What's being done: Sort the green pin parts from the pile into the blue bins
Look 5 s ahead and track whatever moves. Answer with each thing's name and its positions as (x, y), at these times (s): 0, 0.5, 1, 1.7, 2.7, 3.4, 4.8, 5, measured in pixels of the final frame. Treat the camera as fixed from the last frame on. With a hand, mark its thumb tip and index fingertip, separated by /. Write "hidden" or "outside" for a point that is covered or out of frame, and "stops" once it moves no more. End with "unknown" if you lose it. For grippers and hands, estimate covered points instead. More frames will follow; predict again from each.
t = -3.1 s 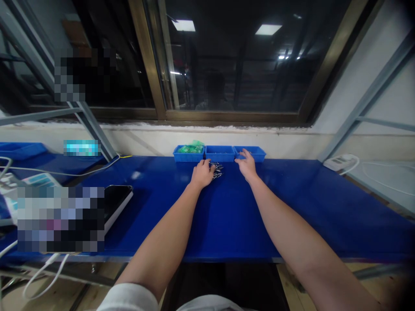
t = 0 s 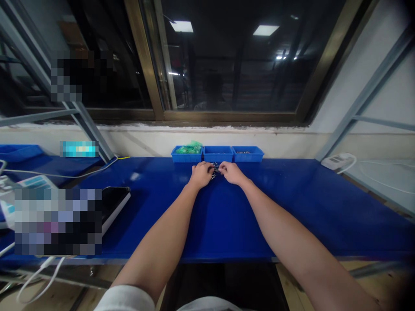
small metal pin: (218, 168) (222, 166) (236, 154) hidden hidden hidden hidden hidden
small metal pin: hidden hidden hidden (219, 169) (234, 153) hidden hidden hidden
left hand: (212, 169)/(214, 168) (211, 170)/(214, 166) (209, 168)/(211, 164) (221, 178)/(211, 165) (212, 167)/(212, 163) (220, 177)/(214, 167) (212, 169)/(215, 165) (211, 170)/(212, 165)
right hand: (220, 170)/(220, 171) (224, 164)/(224, 167) (235, 157)/(243, 148) (219, 171)/(219, 172) (234, 158)/(233, 155) (219, 171)/(219, 171) (221, 166)/(222, 168) (226, 163)/(228, 167)

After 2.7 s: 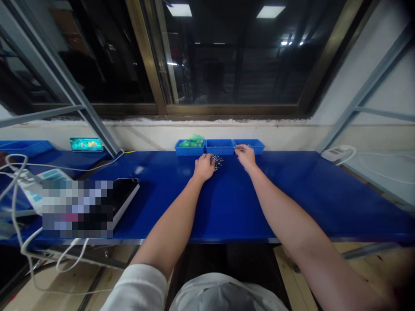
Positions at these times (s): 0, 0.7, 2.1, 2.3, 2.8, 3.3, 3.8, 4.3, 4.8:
small metal pin: hidden hidden hidden hidden hidden (224, 160) (221, 160) (233, 144) hidden
left hand: (214, 160)/(214, 156) (221, 169)/(215, 160) (214, 162)/(216, 158) (213, 162)/(214, 158) (209, 165)/(210, 162) (211, 162)/(211, 160) (215, 162)/(217, 164) (210, 160)/(211, 156) (222, 170)/(213, 160)
right hand: (235, 150)/(234, 148) (221, 164)/(220, 164) (223, 158)/(224, 160) (227, 156)/(229, 160) (232, 159)/(230, 156) (226, 162)/(226, 164) (221, 163)/(221, 162) (233, 151)/(234, 145) (224, 163)/(223, 158)

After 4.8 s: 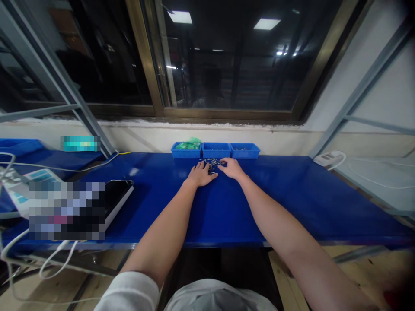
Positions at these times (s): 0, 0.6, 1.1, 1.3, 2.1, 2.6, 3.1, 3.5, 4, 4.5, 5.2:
left hand: (217, 173)/(209, 163) (215, 171)/(213, 163) (215, 167)/(217, 161) (214, 165)/(217, 164) (203, 160)/(202, 157) (216, 171)/(207, 159) (216, 170)/(209, 161) (216, 170)/(208, 159) (217, 169)/(214, 161) (220, 170)/(217, 163) (216, 162)/(216, 163)
right hand: (220, 166)/(219, 161) (220, 167)/(218, 167) (217, 163)/(216, 164) (216, 162)/(216, 164) (218, 162)/(217, 157) (222, 164)/(220, 156) (217, 168)/(212, 166) (217, 167)/(216, 160) (217, 167)/(213, 164) (219, 164)/(215, 164) (217, 161)/(217, 160)

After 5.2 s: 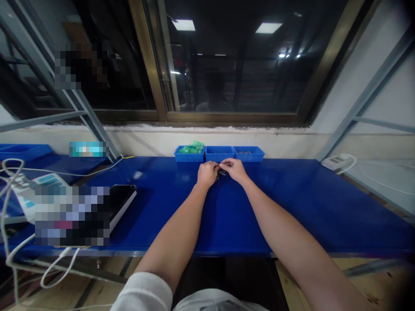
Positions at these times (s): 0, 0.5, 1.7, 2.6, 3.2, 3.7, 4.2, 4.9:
small metal pin: (219, 164) (228, 165) hidden hidden hidden hidden hidden hidden
left hand: (220, 166)/(220, 167) (213, 166)/(213, 160) (215, 169)/(217, 169) (210, 159)/(211, 160) (209, 164)/(209, 163) (226, 173)/(218, 163) (221, 168)/(221, 166) (219, 168)/(221, 168)
right hand: (221, 165)/(221, 164) (231, 155)/(229, 162) (221, 166)/(220, 166) (230, 162)/(227, 164) (241, 159)/(243, 149) (231, 169)/(228, 168) (226, 166)/(224, 167) (226, 165)/(224, 166)

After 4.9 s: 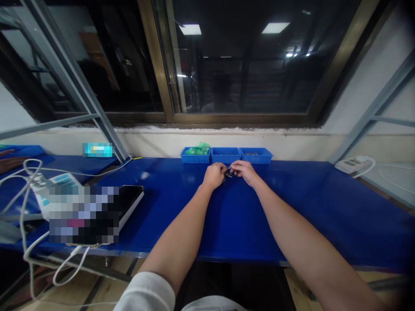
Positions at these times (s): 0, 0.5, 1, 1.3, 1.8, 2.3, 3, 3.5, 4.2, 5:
small metal pin: (229, 168) (230, 168) (243, 157) hidden hidden hidden hidden hidden hidden hidden
small metal pin: hidden hidden hidden hidden hidden hidden (228, 167) (228, 167) (240, 153) hidden
left hand: (225, 170)/(227, 170) (226, 171)/(227, 170) (219, 163)/(218, 167) (220, 165)/(217, 168) (226, 170)/(221, 167) (233, 180)/(223, 167) (227, 169)/(227, 170) (226, 168)/(227, 169) (223, 166)/(223, 162) (233, 178)/(223, 168)
right hand: (232, 167)/(231, 167) (234, 166)/(231, 168) (245, 159)/(243, 158) (247, 161)/(248, 150) (241, 164)/(239, 158) (230, 170)/(230, 171) (229, 165)/(229, 170) (230, 165)/(229, 166) (240, 158)/(239, 156) (230, 171)/(230, 171)

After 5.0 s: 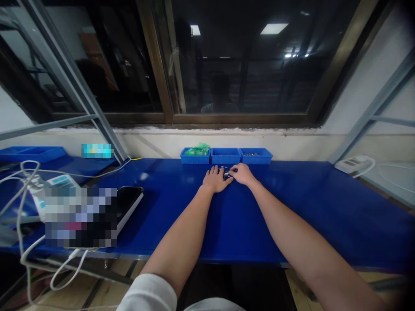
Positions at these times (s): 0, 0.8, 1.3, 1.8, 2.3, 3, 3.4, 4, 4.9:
left hand: (233, 179)/(223, 168) (224, 169)/(225, 170) (224, 170)/(226, 169) (222, 170)/(221, 161) (219, 167)/(218, 169) (223, 167)/(219, 170) (229, 172)/(229, 171) (224, 167)/(226, 168) (220, 162)/(220, 167)
right hand: (230, 172)/(230, 172) (230, 166)/(228, 167) (230, 167)/(229, 169) (236, 162)/(235, 166) (252, 153)/(251, 150) (239, 175)/(237, 170) (229, 167)/(230, 165) (228, 164)/(231, 169) (236, 162)/(235, 166)

